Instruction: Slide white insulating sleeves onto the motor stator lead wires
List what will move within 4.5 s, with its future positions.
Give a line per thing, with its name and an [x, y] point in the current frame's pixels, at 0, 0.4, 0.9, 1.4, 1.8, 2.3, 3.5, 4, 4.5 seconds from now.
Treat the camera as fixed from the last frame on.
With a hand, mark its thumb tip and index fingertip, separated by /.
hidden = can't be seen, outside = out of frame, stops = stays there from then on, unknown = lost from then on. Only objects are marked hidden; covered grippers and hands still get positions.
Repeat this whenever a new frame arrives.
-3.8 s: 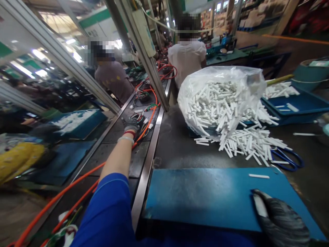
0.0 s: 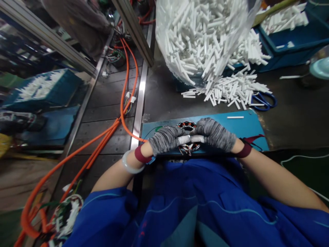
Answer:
motor stator with orange cable: [188, 136] [189, 136] [186, 131] [187, 132] [186, 132] [186, 132] [190, 129] stops
white insulating sleeve: [235, 117] [235, 117] [234, 117] [213, 143] [204, 143] [192, 147] [203, 141] [206, 139] [206, 139]
white insulating sleeve: hidden hidden hidden hidden hidden hidden hidden [237, 117] [222, 129]
left hand: [188, 138]/[189, 139] [194, 148]/[190, 127] [194, 148]/[189, 132] [184, 146]/[183, 137] [184, 146]/[184, 138] [183, 147]/[186, 141] [187, 142]/[190, 135] [190, 142]/[191, 134] [190, 143]/[191, 134]
right hand: [190, 138]/[190, 135] [208, 141]/[206, 135] [228, 117]/[229, 116] [211, 144]/[209, 142] [203, 146]/[199, 141] [197, 147]/[190, 156] [214, 134]/[207, 131] [236, 117]/[236, 113] [217, 132]/[213, 129]

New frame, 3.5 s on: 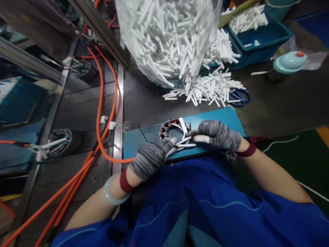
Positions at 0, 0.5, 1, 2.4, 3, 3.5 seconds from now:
motor stator with orange cable: [174, 133] [174, 133] [174, 133] [176, 132] [111, 168] [46, 202]
white insulating sleeve: hidden [217, 116] [204, 130] [197, 130] hidden hidden
right hand: [197, 137]/[191, 133] [217, 116]/[216, 111] [200, 134]/[197, 130] [220, 121]/[213, 126] [212, 136]/[207, 130] [213, 139]/[209, 127]

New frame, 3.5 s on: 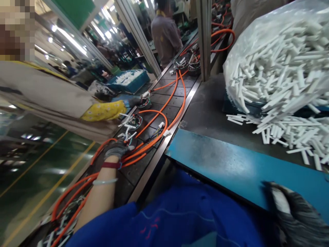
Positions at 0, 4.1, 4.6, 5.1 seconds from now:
motor stator with green circuit board and orange cable: hidden hidden [181, 87] [187, 130]
right hand: [272, 195]/[274, 178] [264, 187]/[263, 182] stops

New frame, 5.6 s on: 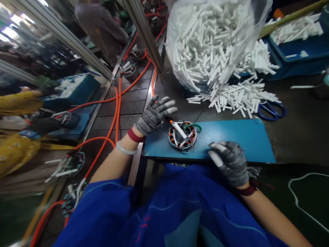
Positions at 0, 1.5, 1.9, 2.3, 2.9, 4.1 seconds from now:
motor stator with green circuit board and orange cable: [182, 135] [182, 136] [182, 136] [184, 136] [183, 136] [190, 136]
left hand: [167, 118]/[176, 109] [173, 131]/[177, 127] [175, 135]/[178, 132] [188, 133]/[185, 127] [170, 148]/[172, 128] [177, 145]/[177, 135]
right hand: [210, 150]/[210, 144] [180, 134]/[177, 133] [179, 133]/[178, 134] [192, 133]/[192, 128] [202, 140]/[203, 132] [192, 147]/[194, 137]

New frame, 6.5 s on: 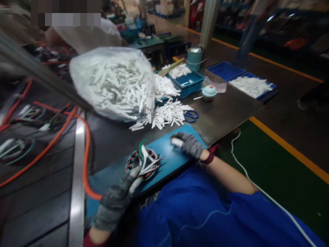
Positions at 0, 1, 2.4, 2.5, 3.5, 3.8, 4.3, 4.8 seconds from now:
white insulating sleeve: hidden [170, 146] [164, 153] [163, 153] [160, 151] [163, 150] [158, 150] [158, 150]
white insulating sleeve: hidden [181, 126] [181, 126] [181, 126] [181, 126] [181, 126] [176, 130] [172, 154]
left hand: [135, 181]/[139, 169] [148, 182]/[151, 168] [146, 181]/[153, 166] [146, 181]/[151, 166] [144, 178]/[148, 164] [147, 177]/[154, 166] [140, 181]/[148, 165] [140, 178]/[146, 165]
right hand: [171, 141]/[171, 139] [166, 149]/[165, 146] [166, 145]/[169, 157] [165, 156]/[164, 163] [154, 174]/[155, 168] [167, 160]/[163, 155] [174, 129]/[174, 129] [168, 159]/[164, 156]

